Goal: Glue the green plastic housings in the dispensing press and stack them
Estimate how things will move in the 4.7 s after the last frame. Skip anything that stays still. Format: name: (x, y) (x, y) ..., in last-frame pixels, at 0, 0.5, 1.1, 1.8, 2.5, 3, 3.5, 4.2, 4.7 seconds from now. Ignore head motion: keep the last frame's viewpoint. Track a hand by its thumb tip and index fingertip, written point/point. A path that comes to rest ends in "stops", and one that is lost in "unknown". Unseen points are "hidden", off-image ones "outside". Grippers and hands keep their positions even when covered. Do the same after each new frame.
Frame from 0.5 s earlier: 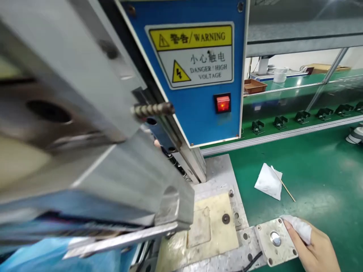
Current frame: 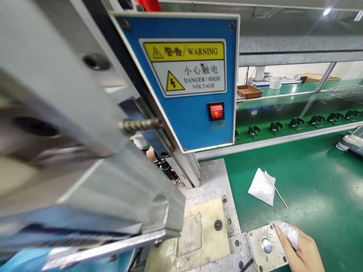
green plastic housing: hidden (123, 243) (192, 226) (194, 228) stops
white wiping cloth: (288, 233) (292, 229) (291, 224) (285, 225) (282, 223) (283, 219) (283, 219) (284, 221) (285, 226)
right hand: (276, 232)/(269, 229) (280, 228)/(273, 224) (278, 225)/(272, 219) (266, 230)/(267, 222) (267, 226)/(270, 220) (268, 224)/(270, 215) (268, 223)/(271, 217) (267, 225)/(271, 221) (268, 227)/(270, 218)

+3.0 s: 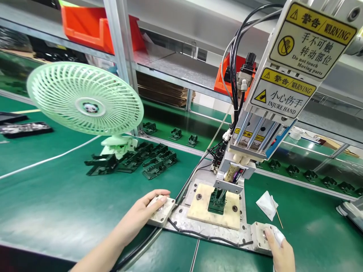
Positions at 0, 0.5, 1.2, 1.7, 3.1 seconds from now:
white wiping cloth: (277, 235) (277, 235) (278, 235) (278, 237) (282, 241)
left hand: (170, 194)/(169, 194) (170, 194)/(169, 194) (170, 194)/(169, 194) (169, 194)/(169, 194) (198, 202)/(194, 181)

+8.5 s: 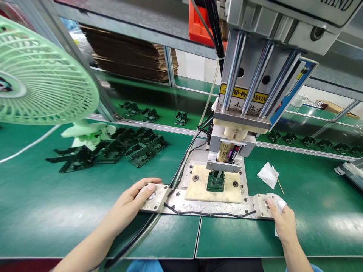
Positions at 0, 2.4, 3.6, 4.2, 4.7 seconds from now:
green plastic housing: (216, 181) (216, 181) (211, 197) outside outside
white wiping cloth: (278, 202) (280, 204) (280, 205) outside hidden
left hand: (157, 182)/(160, 183) (158, 183)/(159, 183) (220, 188)/(211, 191) (221, 247)/outside outside/(231, 250)
right hand: (268, 198)/(266, 198) (269, 200)/(269, 198) (268, 200)/(268, 200) outside unknown

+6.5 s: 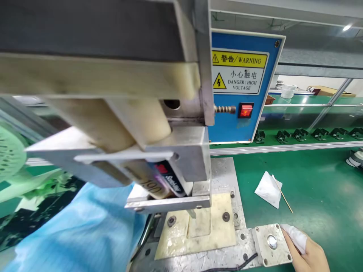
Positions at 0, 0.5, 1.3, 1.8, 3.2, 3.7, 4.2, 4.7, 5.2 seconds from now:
white wiping cloth: (298, 237) (298, 235) (298, 234) (287, 231) (290, 229) stops

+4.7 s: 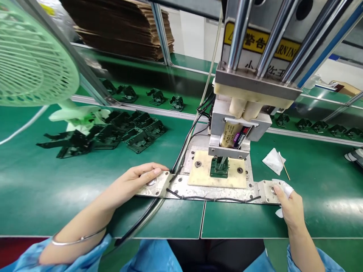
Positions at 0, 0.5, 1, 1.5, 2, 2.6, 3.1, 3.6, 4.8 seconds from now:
green plastic housing: (220, 167) (220, 167) (220, 167) (220, 167) (219, 166) (218, 219) (229, 248) (228, 237) hidden
white wiping cloth: (285, 189) (284, 188) (286, 189) (285, 189) (285, 189) (283, 242) outside (238, 262) hidden
left hand: (165, 169)/(168, 174) (166, 169)/(167, 174) (161, 166)/(160, 151) (163, 164)/(164, 145) (224, 171)/(219, 157) (216, 240)/(219, 197) outside/(227, 238) (220, 269)/(225, 223) unknown
right hand: (273, 185)/(272, 183) (273, 185)/(272, 186) (273, 185)/(272, 183) (274, 185)/(272, 185) (274, 186)/(271, 188) (265, 234)/(267, 228) (226, 268)/outside (231, 256)/(229, 267) unknown

